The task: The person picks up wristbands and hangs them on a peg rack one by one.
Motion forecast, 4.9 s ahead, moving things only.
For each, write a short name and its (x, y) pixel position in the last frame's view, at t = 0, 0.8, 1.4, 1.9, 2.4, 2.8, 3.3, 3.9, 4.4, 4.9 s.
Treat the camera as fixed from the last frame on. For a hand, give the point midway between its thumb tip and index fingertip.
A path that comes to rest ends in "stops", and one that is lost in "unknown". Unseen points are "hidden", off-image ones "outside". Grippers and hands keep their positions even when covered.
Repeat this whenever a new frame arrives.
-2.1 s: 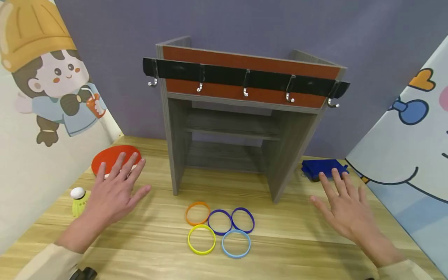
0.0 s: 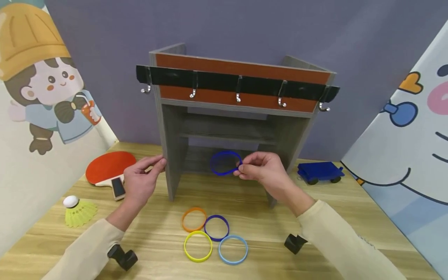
dark blue wristband: (226, 163) (176, 126) (153, 101) (153, 101) (156, 107) (151, 108) stops
right hand: (243, 169) (196, 131) (173, 113) (173, 113) (173, 118) (191, 136) (232, 202) (246, 240) (242, 243) (244, 244)

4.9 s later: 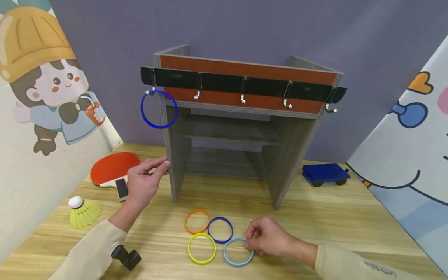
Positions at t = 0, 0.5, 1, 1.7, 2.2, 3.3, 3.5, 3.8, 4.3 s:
light blue wristband: (239, 252) (247, 252) (259, 242) (257, 193) (248, 167) (206, 105) (207, 106) (206, 110) (205, 114)
right hand: (248, 247) (259, 248) (275, 239) (275, 199) (268, 172) (227, 119) (226, 119) (225, 122) (219, 126)

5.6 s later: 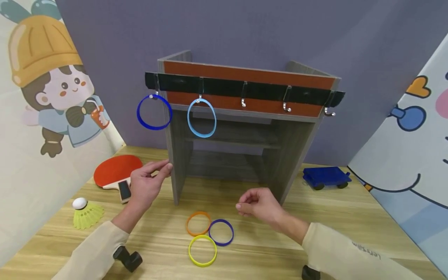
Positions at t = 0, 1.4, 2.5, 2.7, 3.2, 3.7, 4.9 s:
dark blue wristband: (221, 233) (221, 232) (237, 222) (240, 214) (243, 185) (247, 155) (248, 120)
right hand: (239, 209) (232, 231) (251, 220) (255, 215) (260, 190) (266, 165) (261, 135)

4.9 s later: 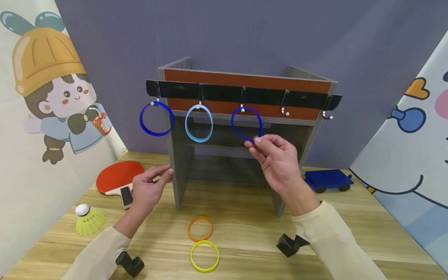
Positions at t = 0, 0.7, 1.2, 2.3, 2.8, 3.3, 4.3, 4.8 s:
yellow wristband: (204, 256) (204, 256) (204, 256) (204, 256) (204, 256) (204, 256) (217, 256) (230, 245)
right hand: (260, 139) (255, 153) (236, 198) (218, 246) (216, 249) (216, 252) (230, 250) (247, 241)

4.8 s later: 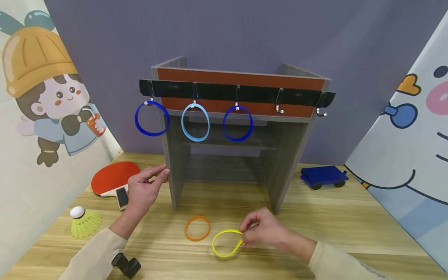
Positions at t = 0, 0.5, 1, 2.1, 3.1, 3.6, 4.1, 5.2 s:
yellow wristband: (227, 243) (236, 218) (246, 190) (284, 125) (275, 126) stops
right hand: (244, 239) (254, 217) (267, 194) (295, 140) (284, 144) (271, 166) (246, 190) (219, 225)

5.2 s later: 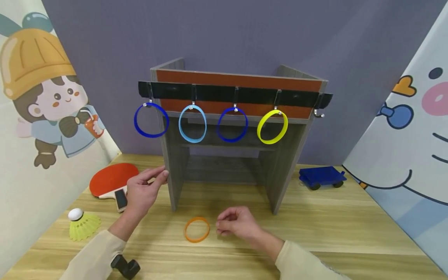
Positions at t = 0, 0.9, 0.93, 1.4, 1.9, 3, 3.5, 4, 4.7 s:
orange wristband: (197, 229) (198, 230) (198, 230) (199, 232) (204, 224) (247, 186) (281, 155) (318, 127) (320, 127)
right hand: (218, 226) (208, 227) (208, 227) (209, 228) (214, 223) (264, 189) (301, 165) (331, 145) (330, 143)

